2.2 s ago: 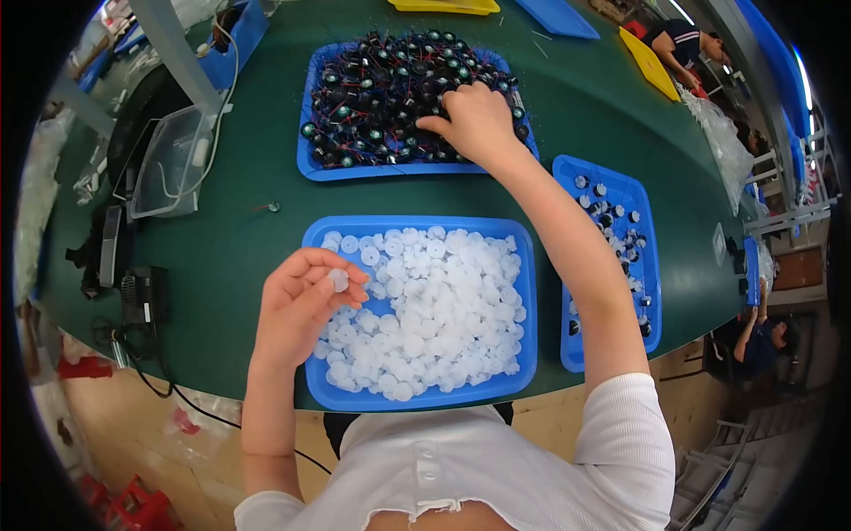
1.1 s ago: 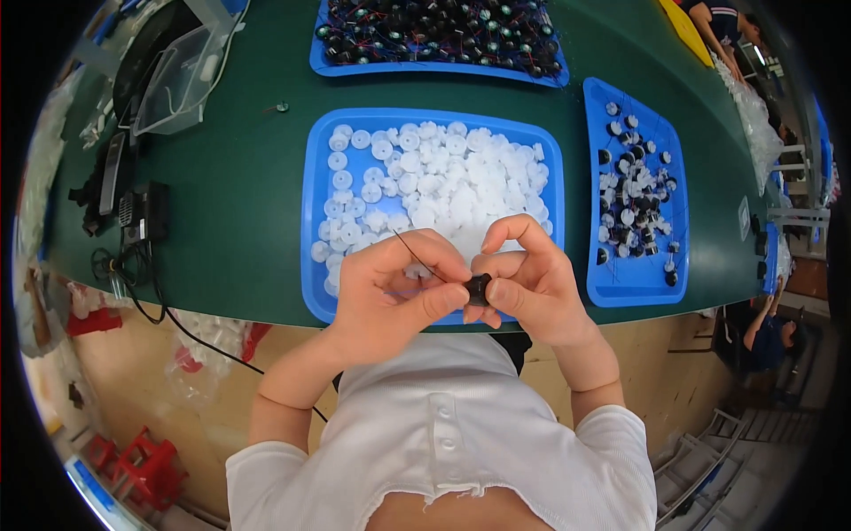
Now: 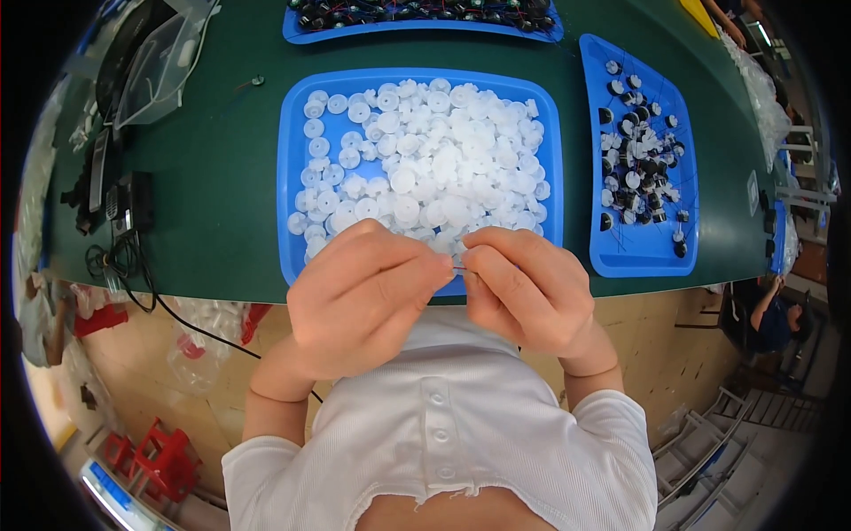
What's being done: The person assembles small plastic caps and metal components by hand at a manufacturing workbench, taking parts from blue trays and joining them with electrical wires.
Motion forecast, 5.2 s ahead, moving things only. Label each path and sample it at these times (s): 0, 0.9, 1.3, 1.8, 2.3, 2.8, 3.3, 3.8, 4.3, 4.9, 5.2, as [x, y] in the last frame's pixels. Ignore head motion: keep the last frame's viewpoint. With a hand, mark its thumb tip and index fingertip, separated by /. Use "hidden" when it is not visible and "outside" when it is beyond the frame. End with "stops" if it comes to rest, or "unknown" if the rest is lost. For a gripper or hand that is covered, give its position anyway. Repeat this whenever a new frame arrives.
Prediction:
white plastic cap: hidden hidden hidden hidden [367, 231] [381, 252] [399, 234] [399, 246] stops
black round component with wires: [484, 269] [481, 261] [500, 263] [523, 265] [546, 267] [545, 279] [518, 272] [513, 266] [509, 273] [497, 275] [499, 275]
left hand: [429, 276]/[440, 262] [402, 296]/[432, 239] [408, 304]/[422, 257] [401, 298]/[414, 263] [357, 227]/[400, 187] [355, 247]/[398, 205] [391, 240]/[409, 211] [380, 245]/[405, 224] [385, 248]/[403, 228] [379, 243]/[404, 227] [377, 246]/[402, 229]
right hand: [482, 264]/[474, 252] [464, 270]/[454, 259] [441, 290]/[451, 252] [465, 270]/[474, 257] [505, 259]/[511, 259] [491, 277]/[496, 267] [469, 266]/[473, 261] [463, 256]/[469, 251] [458, 258]/[463, 254] [452, 256]/[455, 250] [454, 257]/[456, 247]

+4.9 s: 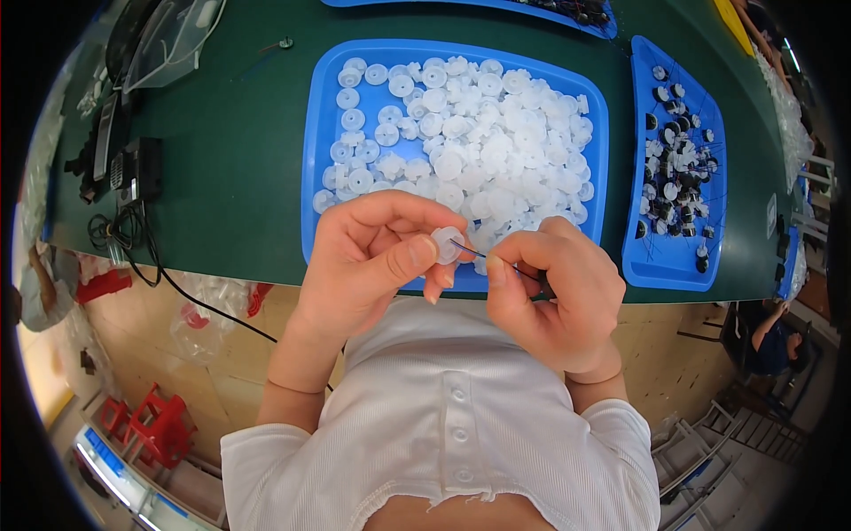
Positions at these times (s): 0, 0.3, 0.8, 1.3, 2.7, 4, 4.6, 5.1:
white plastic cap: [445, 244] [443, 247] [447, 247] [458, 252] [472, 251] [490, 285] [499, 295] [499, 288]
black round component with wires: [547, 283] [547, 283] [515, 275] [527, 265] [517, 265] [475, 274] [482, 281] [485, 275]
left hand: [426, 238]/[449, 219] [424, 241]/[447, 221] [439, 261]/[450, 218] [438, 256]/[459, 225] [468, 271]/[470, 223] [462, 272]/[491, 251] [480, 311]/[502, 256] [480, 296]/[504, 245]
right hand: [499, 256]/[506, 252] [500, 257]/[508, 248] [476, 260]/[482, 241] [494, 261]/[499, 235] [493, 260]/[498, 240] [502, 279]/[515, 262] [506, 302]/[516, 273] [504, 301]/[517, 287]

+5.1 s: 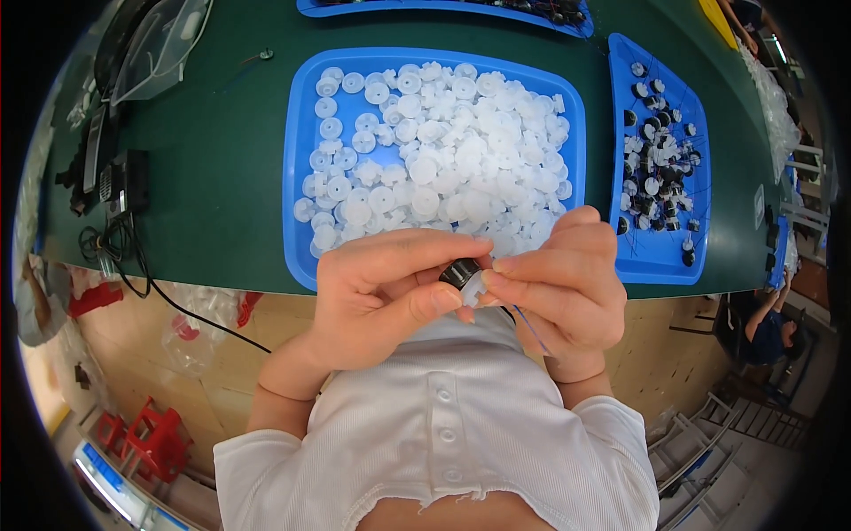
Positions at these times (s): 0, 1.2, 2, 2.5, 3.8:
white plastic cap: [475, 288] [586, 248] [508, 296] [574, 243] hidden
black round component with wires: [460, 275] [573, 236] [509, 280] [575, 227] hidden
left hand: [455, 296]/[477, 245] [457, 284]/[449, 197] [483, 277]/[481, 187] [460, 246]/[447, 166] [346, 98]/[349, 105]
right hand: [481, 301]/[492, 286] [630, 264]/[538, 206] [493, 281]/[502, 240] [536, 250]/[566, 199] outside

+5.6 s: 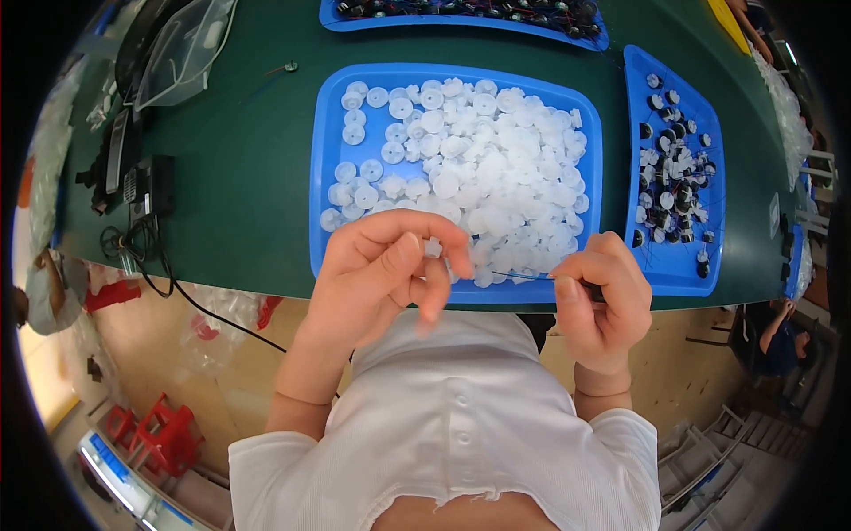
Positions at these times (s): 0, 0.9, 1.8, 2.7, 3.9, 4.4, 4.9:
white plastic cap: [431, 248] [439, 244] [444, 252] [449, 255] [458, 256] [462, 254] [464, 253]
black round component with wires: [593, 292] [574, 288] [553, 302] hidden [530, 287] [520, 284] [521, 280]
left hand: [409, 237]/[456, 230] [449, 265]/[453, 225] [418, 258]/[449, 224] [430, 252]/[455, 236] [444, 268]/[459, 234] [437, 248]/[460, 238] [443, 251]/[466, 232]
right hand: [550, 273]/[555, 269] [527, 268]/[533, 263] [508, 276]/[512, 267] [507, 274]/[509, 266] [492, 273]/[498, 249] [490, 268]/[493, 251] [501, 267]/[494, 251]

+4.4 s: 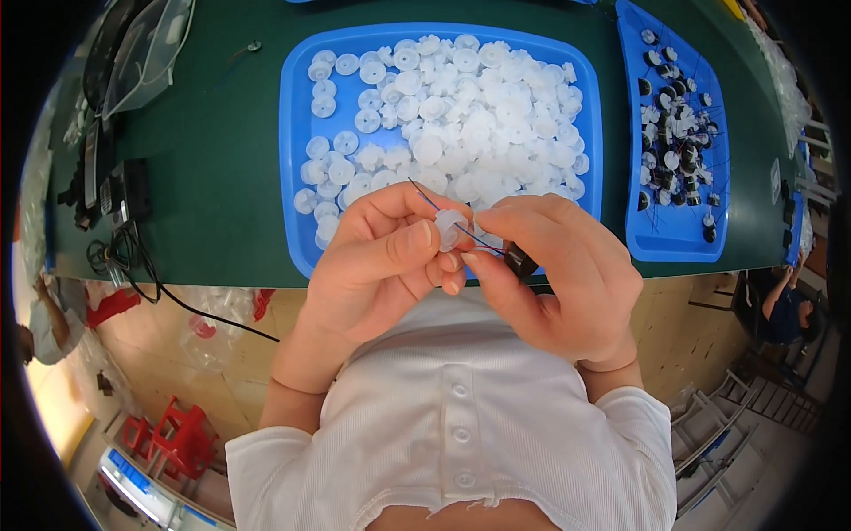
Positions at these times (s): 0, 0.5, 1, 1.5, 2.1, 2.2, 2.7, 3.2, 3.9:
white plastic cap: [449, 228] [452, 227] [451, 219] [449, 218] [447, 226] [449, 229] [468, 198] [508, 255] [493, 286]
black round component with wires: [520, 260] [520, 256] [520, 251] [519, 247] [517, 241] [511, 244] [458, 186] [492, 247] [473, 282]
left hand: [420, 224]/[446, 210] [427, 227]/[453, 204] [432, 234]/[447, 200] [431, 233]/[446, 198] [439, 253]/[444, 208] [442, 257]/[444, 208] [456, 227]/[464, 195] [481, 256]/[468, 209] [468, 309]/[479, 252]
right hand: [484, 243]/[485, 223] [497, 240]/[486, 223] [490, 228]/[479, 209] [495, 242]/[494, 217] [483, 238]/[486, 216] [483, 233]/[483, 218] [482, 226]/[490, 185] [514, 245]/[524, 229] [509, 306]/[511, 286]

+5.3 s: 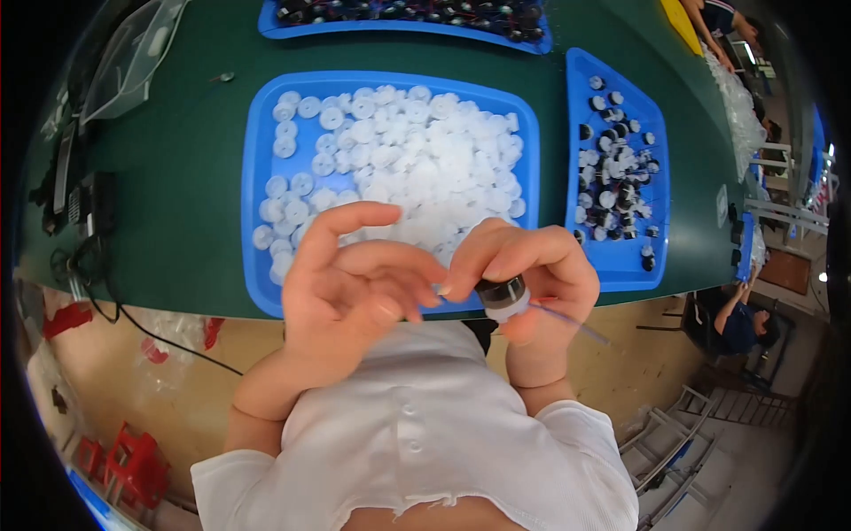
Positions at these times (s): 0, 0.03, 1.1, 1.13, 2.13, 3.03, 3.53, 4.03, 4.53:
white plastic cap: [508, 304] [523, 296] [455, 315] [454, 313] hidden hidden hidden hidden hidden
black round component with wires: [500, 288] [512, 280] [453, 302] [453, 299] hidden hidden hidden hidden hidden
white plastic cap: [323, 163] [323, 163] [323, 163] [323, 163] hidden [345, 216] [366, 291] [371, 302] [376, 311]
black round component with wires: hidden hidden hidden hidden hidden [444, 158] [443, 302] [447, 296] hidden
left hand: [408, 298]/[388, 208] [399, 293]/[383, 210] [439, 308]/[448, 223] [438, 304]/[447, 220] [316, 185]/[310, 176] [362, 226]/[385, 202] [414, 297]/[406, 301] [419, 284]/[411, 306] [423, 299]/[417, 301]
right hand: [521, 347]/[484, 271] [542, 331]/[490, 255] [441, 317]/[455, 266] [440, 315]/[454, 262] outside [443, 164]/[447, 58] [435, 338]/[439, 240] [434, 295]/[433, 275] [454, 300]/[457, 281]

